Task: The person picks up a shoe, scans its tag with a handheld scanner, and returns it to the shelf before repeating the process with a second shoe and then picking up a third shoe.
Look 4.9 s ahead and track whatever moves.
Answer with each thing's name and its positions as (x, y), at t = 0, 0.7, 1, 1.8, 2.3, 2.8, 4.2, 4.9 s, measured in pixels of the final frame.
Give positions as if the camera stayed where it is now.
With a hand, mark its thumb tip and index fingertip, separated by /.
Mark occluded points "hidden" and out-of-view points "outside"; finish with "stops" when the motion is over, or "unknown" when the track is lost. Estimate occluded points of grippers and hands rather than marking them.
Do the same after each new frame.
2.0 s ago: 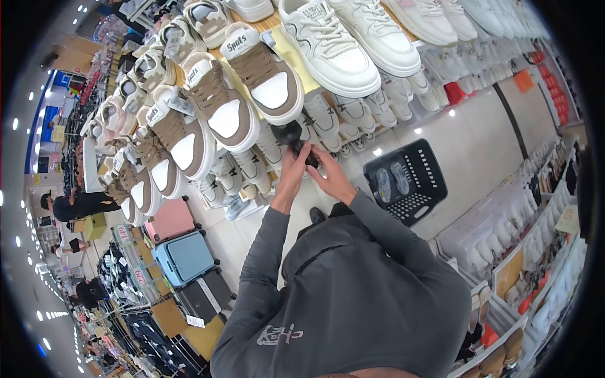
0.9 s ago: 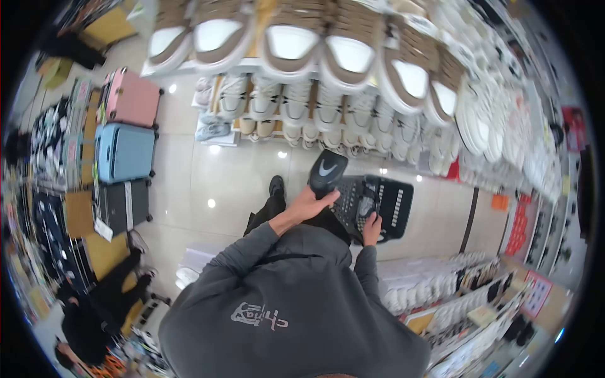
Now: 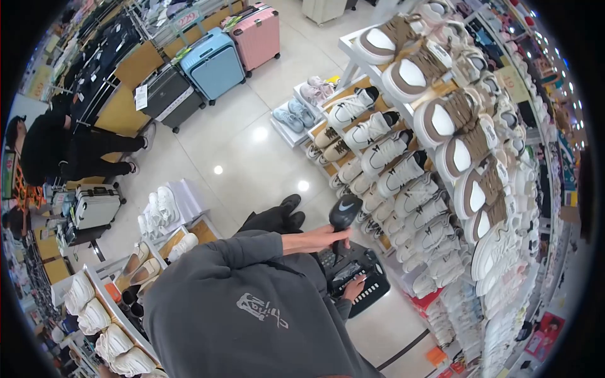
black handheld barcode scanner: (342, 220) (316, 221) (293, 204) (239, 161) (226, 105) (232, 54) outside outside
dark plastic shopping basket: (359, 282) (349, 275) (340, 268) (320, 248) (320, 227) (297, 206) (243, 146) (236, 146)
left hand: (349, 231)/(350, 239) (320, 239)/(324, 239) (297, 225)/(302, 223) (242, 177)/(249, 177) (230, 116)/(235, 116) (235, 60)/(241, 61) outside outside
right hand: (364, 275)/(355, 276) (349, 269)/(344, 273) (340, 262)/(337, 267) (310, 235)/(309, 244) (289, 203)/(283, 215) (273, 172)/(263, 188) (222, 80)/(217, 89) (274, 38)/(266, 52)

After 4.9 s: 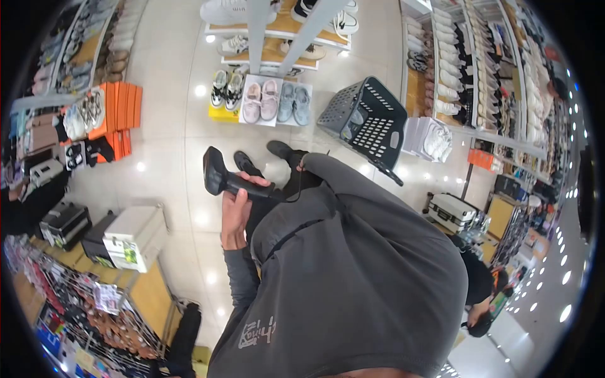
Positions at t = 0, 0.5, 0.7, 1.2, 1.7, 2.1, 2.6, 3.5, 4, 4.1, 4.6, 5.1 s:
black handheld barcode scanner: (230, 180) (194, 164) (202, 144) (239, 100) (238, 80) (208, 97) (175, 120) (82, 165) (74, 99) (75, 88) (86, 48) (77, 24)
dark plastic shopping basket: (366, 121) (366, 121) (366, 121) (366, 121) (366, 121) (369, 126) (346, 152) (312, 164) (283, 166) (278, 166) (250, 167) (216, 159)
left hand: (243, 189)/(249, 176) (207, 173)/(215, 165) (215, 155)/(222, 147) (253, 111)/(256, 109) (248, 89)/(252, 89) unknown
right hand: (287, 175)/(301, 168) (273, 165)/(288, 164) (268, 156)/(281, 156) (271, 143)/(280, 146) (362, 132)/(370, 131) (364, 154)/(369, 156) (325, 184)/(329, 184) (274, 167)/(281, 172) (239, 159)/(245, 165) (231, 159)/(236, 165) (192, 155)/(197, 162) (157, 141)/(160, 148)

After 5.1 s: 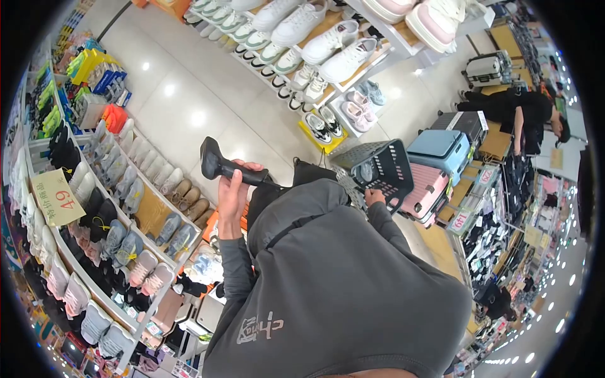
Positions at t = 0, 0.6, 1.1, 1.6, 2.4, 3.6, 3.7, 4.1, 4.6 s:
black handheld barcode scanner: (227, 167) (186, 110) (186, 43) (200, 12) (178, 3) outside outside outside outside
dark plastic shopping basket: (376, 171) (342, 171) (326, 150) (297, 130) (251, 113) (241, 99) (239, 97) (225, 89) (220, 80)
left hand: (238, 169)/(244, 163) (194, 115)/(204, 111) (191, 48)/(199, 51) (201, 16)/(209, 20) (176, 6)/(182, 11) (188, 0)/(194, 6) (186, 2)/(191, 5) (171, 3)/(176, 6) (170, 0)/(174, 4)
right hand: (366, 188)/(367, 192) (327, 197)/(335, 198) (306, 176)/(313, 182) (280, 138)/(283, 147) (254, 111)/(259, 122) (230, 95)/(238, 104) (228, 94)/(236, 103) (227, 85)/(234, 95) (217, 81)/(226, 91)

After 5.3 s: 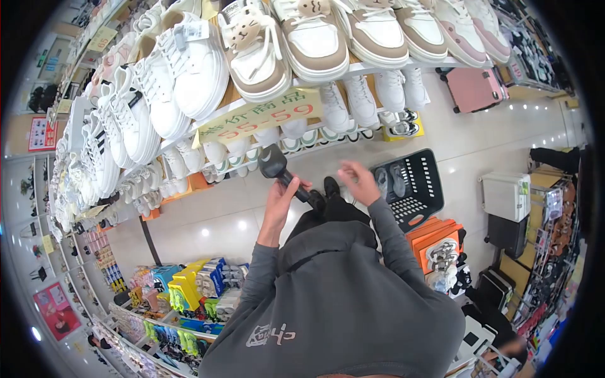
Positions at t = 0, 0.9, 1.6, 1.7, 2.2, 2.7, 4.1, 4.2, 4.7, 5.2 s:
black handheld barcode scanner: (284, 174) (306, 163) (340, 101) (342, 92) (342, 82) (340, 86) hidden hidden hidden hidden
white and brown sneaker with plush charm: (310, 35) (310, 35) (310, 35) (310, 35) (310, 35) (310, 35) (310, 35) (310, 35) (319, 21) (300, 49)
left hand: (296, 179)/(299, 179) (313, 184)/(311, 174) (273, 198)/(277, 192) (275, 198)/(279, 193) (280, 201)/(284, 195) (281, 203)/(285, 197) outside outside outside (263, 34)/outside
right hand: (339, 178)/(343, 163) (312, 191)/(317, 174) (336, 123)/(343, 122) (337, 110)/(345, 109) (334, 87)/(345, 85) (335, 95)/(348, 84) (335, 91)/(337, 72) (335, 87)/(335, 70) (341, 66)/(328, 59) (328, 133)/(329, 96)

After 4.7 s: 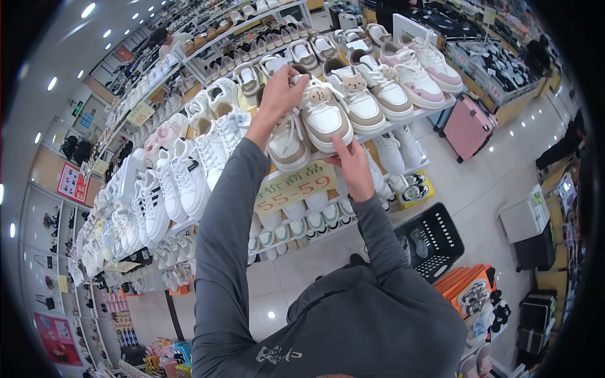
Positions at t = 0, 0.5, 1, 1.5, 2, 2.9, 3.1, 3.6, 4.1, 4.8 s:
white and brown sneaker with plush charm: (321, 111) (313, 127) (284, 192) (295, 253) (300, 267) (306, 256) (304, 255) (298, 260) stops
left hand: (308, 79)/(296, 78) (294, 120)/(277, 100) (301, 232)/(271, 206) (289, 286)/(276, 254) (280, 293)/(277, 261) (281, 288)/(273, 265) (277, 288)/(268, 264) (272, 288)/(259, 264) (263, 288)/(252, 266) (258, 275)/(262, 266)
right hand: (337, 136)/(330, 134) (335, 175)/(333, 156) (293, 265)/(307, 223) (303, 252)/(309, 230) (316, 243)/(313, 236) (331, 237)/(324, 231) (330, 236)/(323, 230) (332, 234)/(320, 231) (329, 239)/(317, 234) (332, 244)/(321, 237)

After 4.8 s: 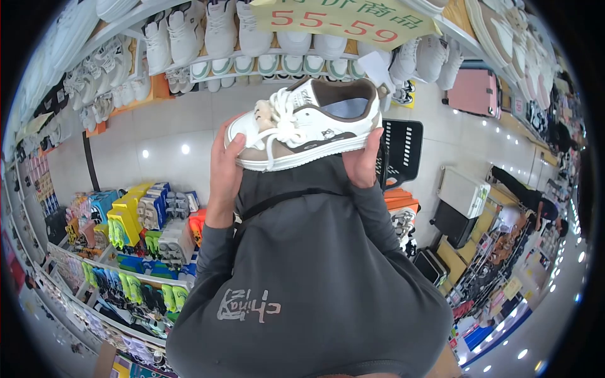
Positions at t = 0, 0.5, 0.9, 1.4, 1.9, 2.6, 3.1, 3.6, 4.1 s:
white and brown sneaker with plush charm: (305, 126) (305, 128) (323, 150) (324, 154) (321, 149) (313, 155) (302, 140) (286, 131) (296, 131)
left hand: (240, 133)/(246, 116) (228, 129)/(243, 118) (260, 148)/(286, 151) (288, 172)/(304, 160) (288, 191)/(293, 155) (249, 175)/(277, 161) (232, 129)/(256, 127) (273, 137)/(261, 110) (297, 134)/(271, 103)
right hand: (381, 129)/(357, 105) (383, 122)/(355, 99) (400, 113)/(359, 88) (373, 101)/(333, 86) (357, 111)/(337, 99) (371, 111)/(326, 94) (349, 144)/(331, 101) (295, 154)/(311, 99) (287, 163)/(317, 107)

